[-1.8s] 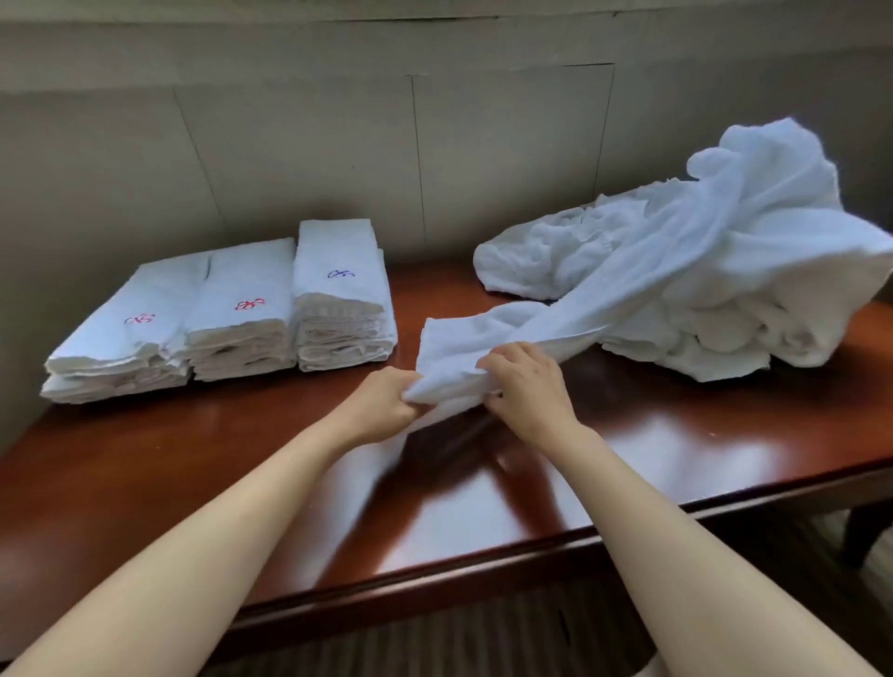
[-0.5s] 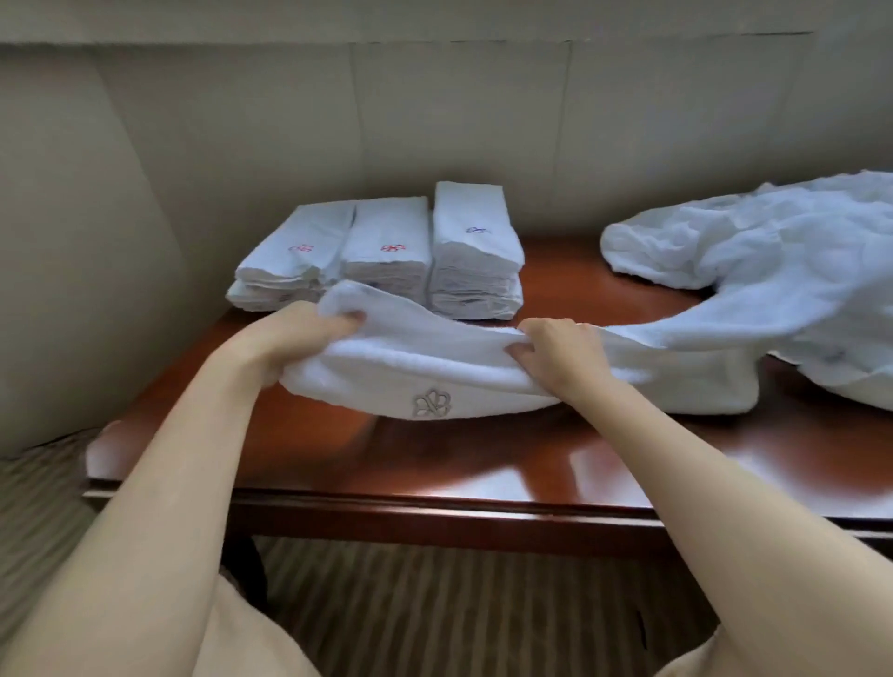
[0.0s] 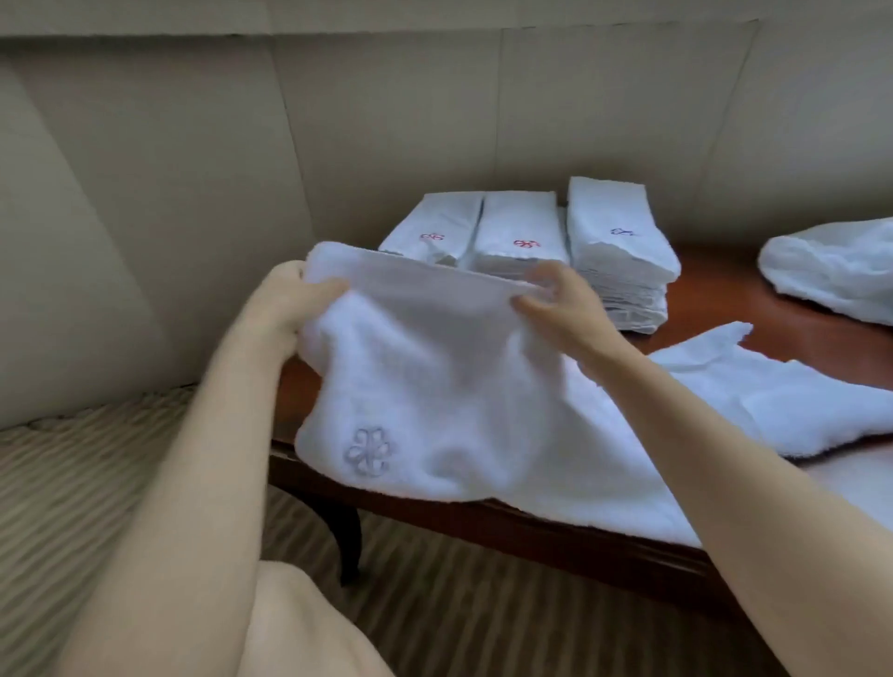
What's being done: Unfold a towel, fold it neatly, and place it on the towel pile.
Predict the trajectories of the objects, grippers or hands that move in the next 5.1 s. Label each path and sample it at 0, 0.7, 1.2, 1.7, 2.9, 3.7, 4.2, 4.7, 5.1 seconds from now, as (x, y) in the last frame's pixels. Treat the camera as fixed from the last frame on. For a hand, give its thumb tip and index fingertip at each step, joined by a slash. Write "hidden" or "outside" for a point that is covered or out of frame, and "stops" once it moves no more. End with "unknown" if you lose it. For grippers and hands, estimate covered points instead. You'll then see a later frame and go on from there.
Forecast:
white towel with purple flower emblem: (572, 426) (574, 394) (575, 419) (533, 449) (560, 463) (609, 488) (612, 485) (618, 480) (654, 462)
left hand: (348, 289)/(344, 284) (382, 380)/(391, 364) (345, 278)/(348, 282) (546, 381)/(567, 340) (688, 402)/(663, 399) (667, 418)/(637, 383) (656, 397)/(636, 357) (743, 421)/(720, 400) outside
right hand: (522, 297)/(525, 277) (420, 363)/(426, 339) (445, 349)/(462, 341) (635, 375)/(645, 350) (736, 420)/(740, 415) (791, 418)/(806, 399) (753, 407)/(786, 390) (810, 415)/(838, 395) (829, 416)/(842, 396)

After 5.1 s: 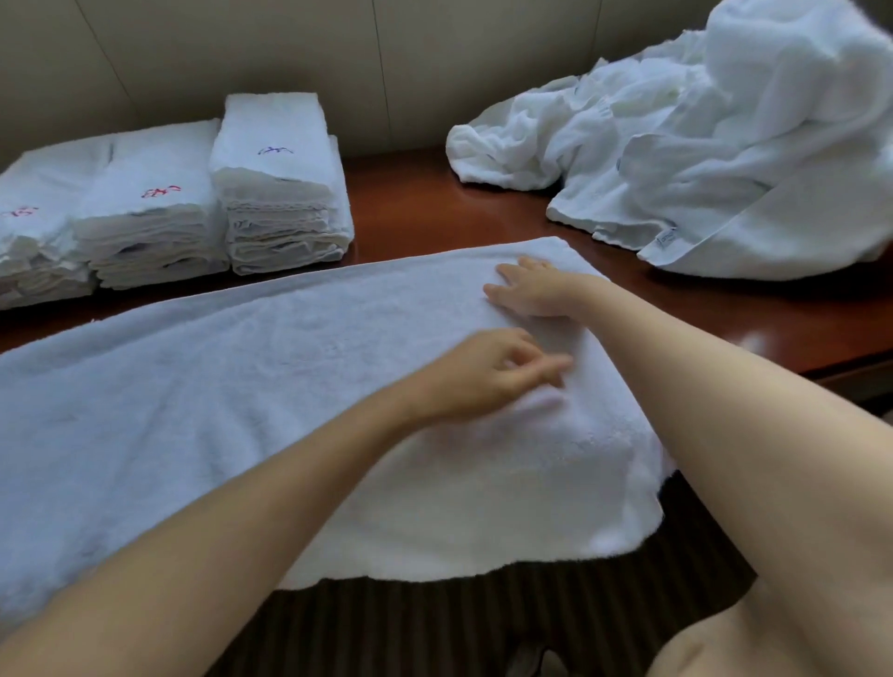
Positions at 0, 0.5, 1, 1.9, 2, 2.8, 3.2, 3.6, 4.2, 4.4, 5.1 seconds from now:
white towel with purple flower emblem: (342, 398) (365, 418) (305, 437) (194, 443) (183, 440) (255, 428) (254, 441) (297, 416) (302, 387) (304, 396) (284, 390)
left hand: (568, 373)/(560, 387) (402, 293)/(383, 271) (19, 400)/outside outside outside outside (231, 322)/(238, 289) (347, 307)/(335, 271) (226, 281)/(241, 273) (96, 329)/(120, 297) (8, 307)/outside
right hand: (486, 287)/(502, 264) (493, 275)/(506, 256) (178, 371)/(161, 367) (24, 310)/(22, 271) (15, 296)/(11, 255) (144, 343)/(149, 304) (388, 270)/(403, 254) (471, 271)/(494, 246) (377, 249)/(373, 223) (219, 296)/(193, 279) (236, 272)/(230, 263)

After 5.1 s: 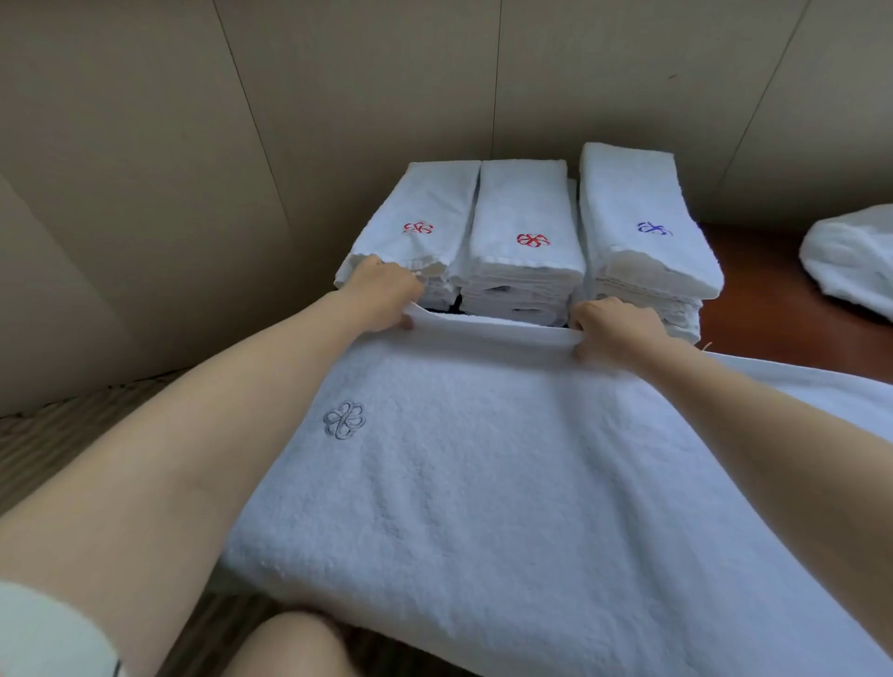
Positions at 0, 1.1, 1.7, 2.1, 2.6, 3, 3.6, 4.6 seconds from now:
white towel with purple flower emblem: (600, 482) (616, 543) (653, 525) (662, 496) (626, 507) (610, 498) (635, 529) (633, 515)
left hand: (406, 314)/(401, 306) (535, 435)/(566, 403) (635, 387)/(644, 399) (642, 371)/(653, 377) (551, 420)/(614, 391) (551, 427)/(579, 394) (516, 444)/(555, 425) (383, 385)/(408, 338)
right hand: (585, 345)/(578, 331) (823, 478)/(809, 451) outside outside outside outside outside (536, 412)/(530, 422)

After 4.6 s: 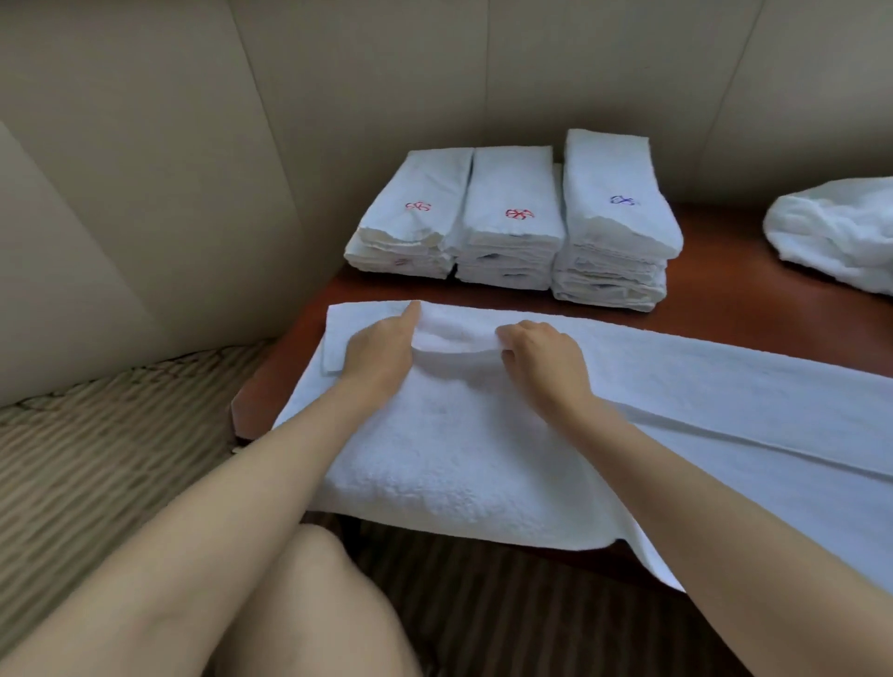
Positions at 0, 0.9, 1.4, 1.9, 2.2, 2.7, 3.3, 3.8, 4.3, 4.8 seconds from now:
white towel with purple flower emblem: (600, 433) (554, 431) (562, 426) (567, 432) (568, 428) (572, 433) (598, 428) (589, 429) (604, 433) (599, 432)
left hand: (390, 334)/(411, 296) (328, 283)/(321, 283) (287, 316)/(287, 311) (536, 338)/(548, 305) (567, 361)/(564, 336) (567, 364)/(566, 336) (595, 382)/(581, 341) (698, 410)/(722, 379) (734, 434)/(736, 435) (440, 318)/(441, 292)
right hand: (519, 351)/(515, 360) (477, 327)/(492, 307) (487, 336)/(494, 316) (838, 391)/(850, 364) outside outside outside (838, 423)/(812, 392) outside (618, 376)/(583, 354)

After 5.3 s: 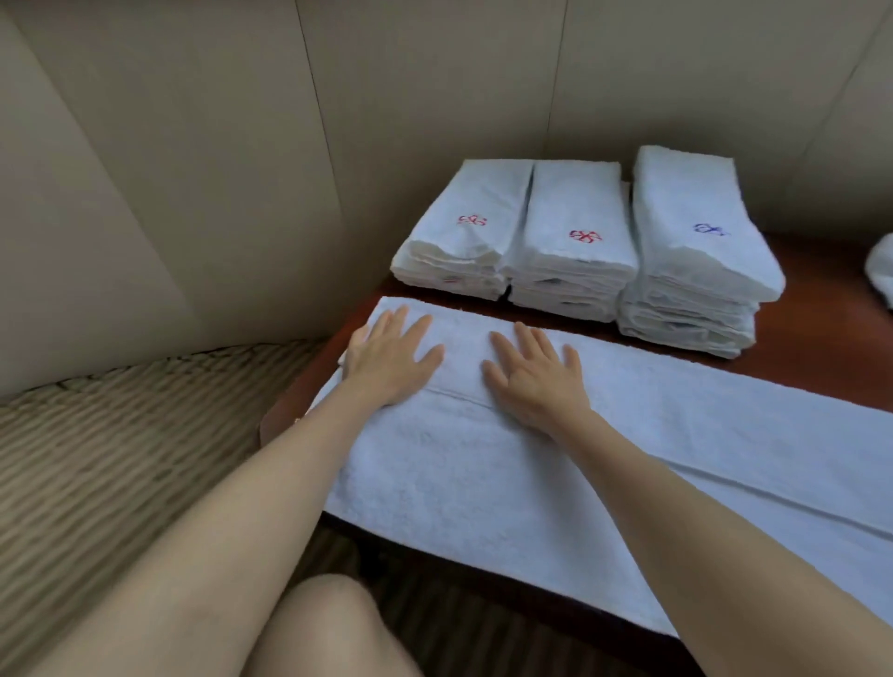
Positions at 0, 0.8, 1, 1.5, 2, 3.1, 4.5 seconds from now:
white towel with purple flower emblem: (607, 461) (628, 469) (636, 489) (648, 484) (649, 419) (671, 419) (676, 412)
left hand: (438, 342)/(426, 310) (429, 447)/(433, 448) (414, 485)/(406, 490) (389, 442)/(408, 432) (397, 290)/(407, 301) (737, 392)/(717, 395) (741, 369)/(701, 373)
right hand: (490, 362)/(493, 333) (477, 445)/(472, 439) (439, 547)/(448, 512) (493, 489)/(493, 456) (650, 343)/(622, 333) outside outside

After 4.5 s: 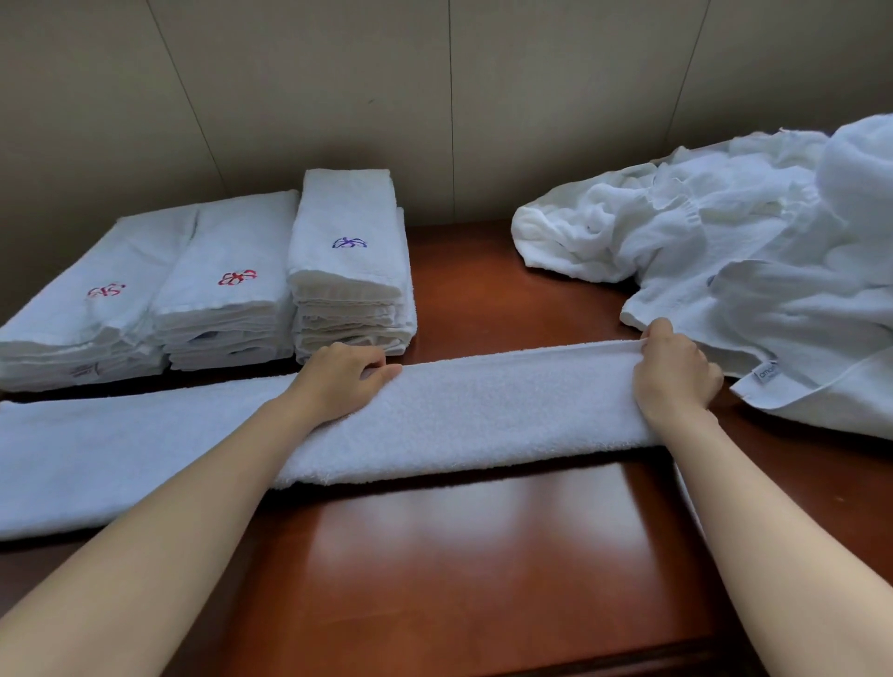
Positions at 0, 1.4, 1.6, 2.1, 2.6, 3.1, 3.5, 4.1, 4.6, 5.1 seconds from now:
white towel with purple flower emblem: (356, 426) (326, 425) (326, 424) (298, 427) (253, 438) (311, 404) (494, 392) (522, 399) (519, 417) (343, 284)
left hand: (398, 364)/(369, 380) (213, 385)/(190, 399) (211, 375)/(189, 389) outside outside (287, 446)/(232, 341) (344, 431)/(360, 371) (365, 443)/(389, 384) (394, 368)/(371, 300) outside
right hand: (669, 355)/(659, 342) (266, 407)/(273, 394) (253, 417)/(258, 383) (95, 517)/(97, 464) (27, 492)/(11, 411) (338, 225)/(330, 224) (615, 388)/(629, 368) (686, 405)/(720, 401) (567, 416)/(552, 395) (342, 82)/(454, 87)

